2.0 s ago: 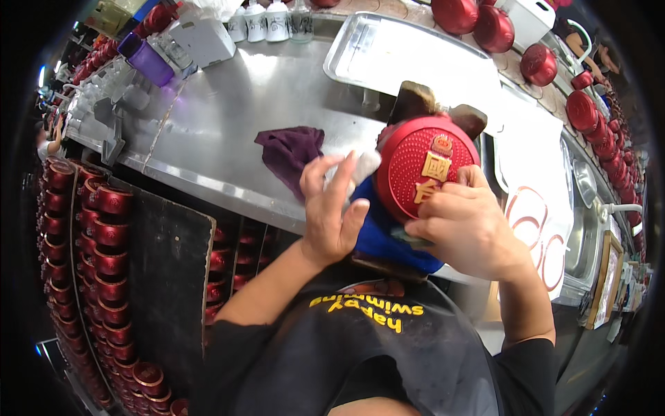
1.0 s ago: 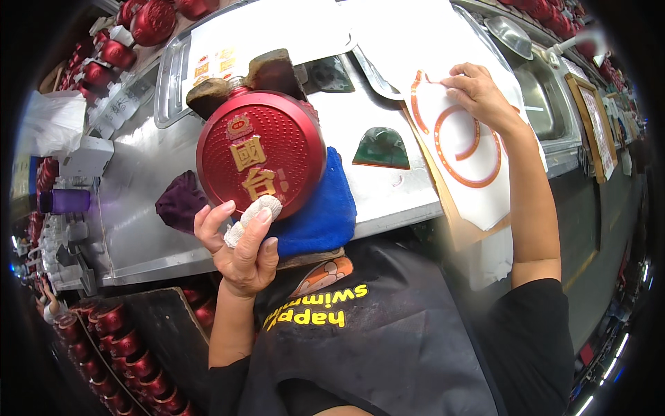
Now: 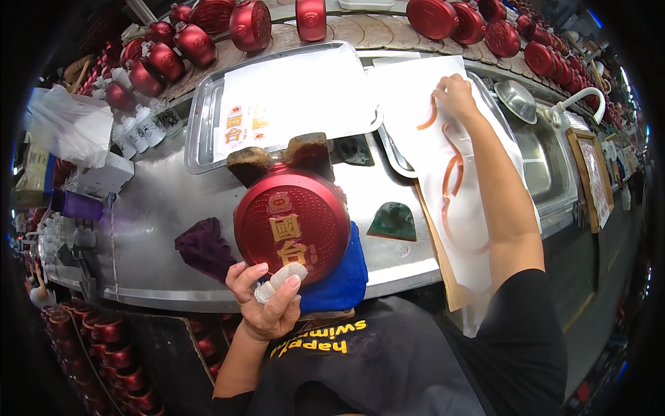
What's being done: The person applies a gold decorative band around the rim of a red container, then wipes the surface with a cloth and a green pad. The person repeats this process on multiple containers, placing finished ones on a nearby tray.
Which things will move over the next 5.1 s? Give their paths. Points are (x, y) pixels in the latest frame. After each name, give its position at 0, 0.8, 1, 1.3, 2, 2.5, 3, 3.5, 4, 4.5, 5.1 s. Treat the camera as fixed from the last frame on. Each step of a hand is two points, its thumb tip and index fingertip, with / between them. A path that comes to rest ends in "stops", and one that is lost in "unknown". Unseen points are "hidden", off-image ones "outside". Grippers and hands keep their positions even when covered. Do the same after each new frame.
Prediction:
gold decorative ring band: (430, 116) (395, 196) (342, 212) (297, 191) (291, 175) (295, 176) (295, 177) (292, 178) (286, 180) (280, 186) (274, 192)
left hand: (295, 296)/(294, 279) (391, 231)/(373, 217) (315, 234)/(311, 235) (262, 206)/(252, 209) (257, 187)/(247, 193) (253, 186)/(246, 191) (253, 188)/(246, 195) (255, 189)/(247, 196) (252, 200)/(244, 207) (295, 222)/(289, 165) (252, 230)/(250, 230)
right hand: (433, 92)/(438, 89) (407, 193)/(423, 183) (344, 226)/(359, 215) (313, 198)/(322, 189) (321, 193)/(297, 165) (326, 203)/(309, 173) (327, 201)/(311, 174) (331, 197)/(297, 173) (320, 198)/(295, 174) (325, 195)/(308, 166) (308, 203)/(272, 177)

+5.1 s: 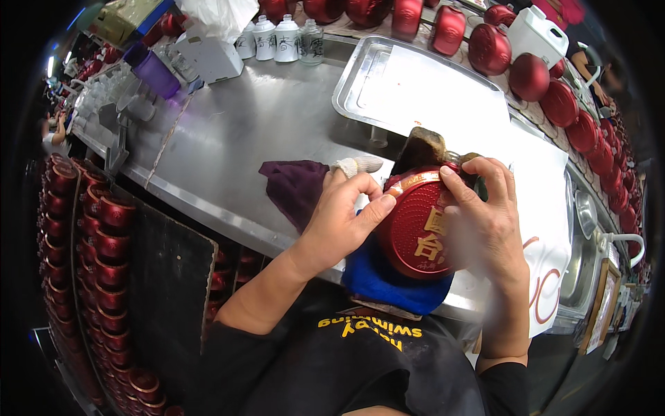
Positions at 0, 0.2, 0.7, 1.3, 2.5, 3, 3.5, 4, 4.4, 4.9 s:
gold decorative ring band: (414, 181) (408, 183) (403, 190) (399, 197) stops
left hand: (390, 204)/(378, 202) (389, 208)/(379, 220) (391, 222)/(378, 226) (392, 234)/(379, 234) (396, 218)/(382, 191) (393, 236)/(378, 197) (383, 248)/(379, 214) (387, 235)/(376, 233) (391, 241)/(381, 240) (383, 237)/(378, 240)
right hand: (450, 210)/(445, 173) (447, 208)/(438, 174) (443, 209)/(424, 177) (439, 206)/(417, 178) (440, 210)/(414, 179) (439, 209)/(415, 178) (443, 211)/(421, 172) (443, 214)/(428, 175) (444, 215)/(432, 178) (435, 212)/(414, 179)

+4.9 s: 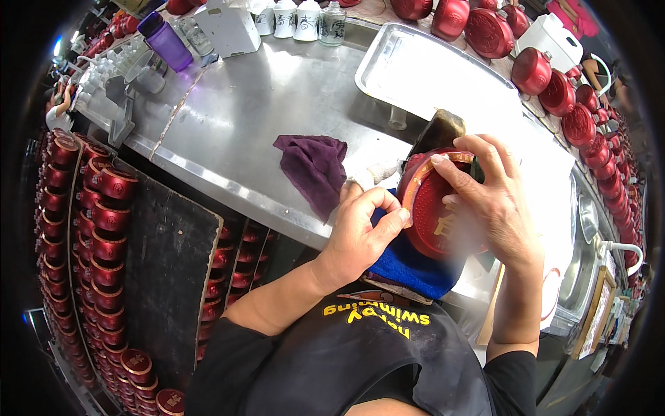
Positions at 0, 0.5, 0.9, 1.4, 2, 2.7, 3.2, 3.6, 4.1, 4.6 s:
gold decorative ring band: (421, 175) (415, 181) (415, 184) (415, 184) (421, 173) (427, 168) (441, 160) (465, 161) (489, 190) hidden
left hand: (404, 217)/(397, 220) (405, 218)/(397, 220) (407, 216)/(397, 217) (406, 217)/(398, 219) (409, 248)/(410, 196) (411, 261)/(414, 212) (412, 273)/(404, 205) (432, 237)/(441, 155) (472, 209)/(489, 161) (465, 216)/(496, 187)
right hand: (455, 196)/(438, 161) (446, 200)/(429, 171) (453, 203)/(431, 171) (452, 201)/(430, 169) (459, 199)/(441, 166) (471, 210)/(455, 172) (479, 218)/(479, 178) (485, 227)/(493, 188) (494, 227)/(488, 204) (472, 249)/(476, 249)

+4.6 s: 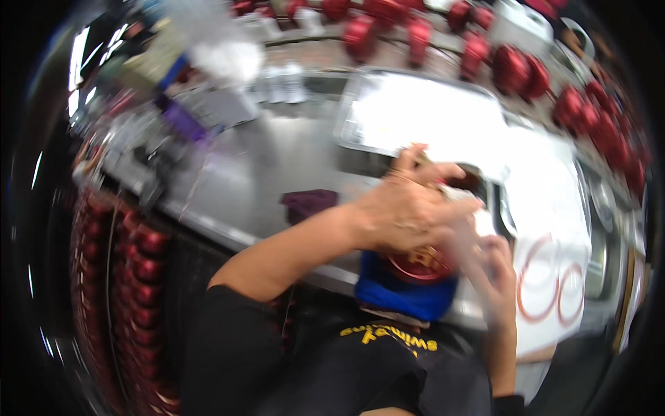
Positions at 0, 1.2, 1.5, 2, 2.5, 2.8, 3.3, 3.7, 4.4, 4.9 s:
gold decorative ring band: hidden hidden hidden hidden hidden hidden hidden (458, 193) (467, 215) (466, 214)
left hand: (446, 238)/(472, 203) (479, 217)/(469, 191) (475, 216)/(467, 192) (461, 217)/(459, 192) (464, 218)/(457, 193) (467, 220)/(459, 195) (464, 219)/(458, 192) (439, 215)/(444, 173) (451, 230)/(459, 185) (445, 232)/(457, 190)
right hand: (468, 268)/(473, 267) (492, 241)/(485, 230) (494, 239)/(489, 223) (495, 230)/(488, 227) (493, 236)/(487, 239) (497, 235)/(488, 238) (493, 240)/(486, 246) (469, 255)/(475, 255) (470, 252)/(472, 258) (467, 243)/(468, 245)

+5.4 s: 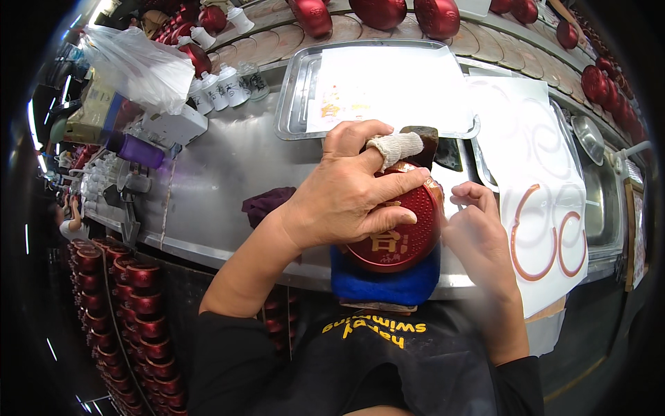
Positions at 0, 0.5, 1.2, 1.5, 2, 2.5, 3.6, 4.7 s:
gold decorative ring band: (435, 191) (435, 193) (439, 203) (445, 217) (392, 162) stops
left hand: (410, 219)/(420, 176) (412, 210)/(422, 170) (421, 223)/(433, 187) (429, 235)/(440, 197) (434, 269)/(441, 232) (428, 254)/(419, 252) (408, 263)/(404, 266) (397, 270)/(396, 273)
right hand: (442, 233)/(449, 230) (442, 232)/(452, 232) (438, 241)/(447, 238) (438, 256)/(444, 252) (435, 263)/(438, 258) (460, 247)/(454, 224) (458, 247)/(441, 214) (455, 261)/(440, 227)

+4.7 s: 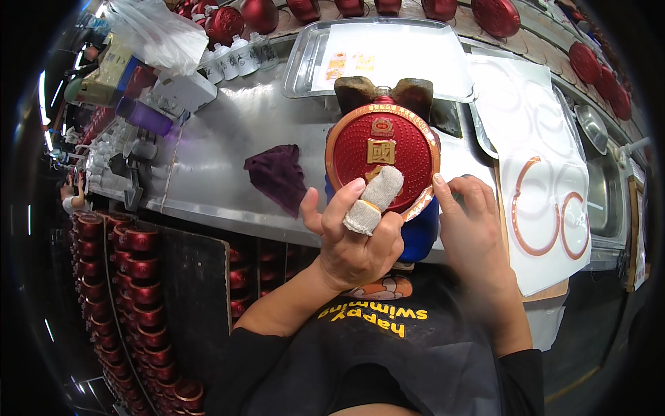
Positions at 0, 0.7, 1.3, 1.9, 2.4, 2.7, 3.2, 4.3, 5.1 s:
left hand: (389, 222)/(388, 223) (380, 221)/(378, 224) (370, 222)/(372, 220) (360, 215)/(348, 207) (365, 211)/(352, 204) (365, 211)/(353, 204) (365, 211)/(354, 205) (367, 197)/(334, 168) (369, 200)/(338, 160)
right hand: (450, 221)/(433, 178) (449, 219)/(430, 176) (441, 233)/(419, 193) (437, 237)/(408, 207) (401, 208)/(445, 147) (402, 211)/(438, 147) (404, 213)/(438, 145) (418, 204)/(437, 158) (423, 204)/(442, 159)

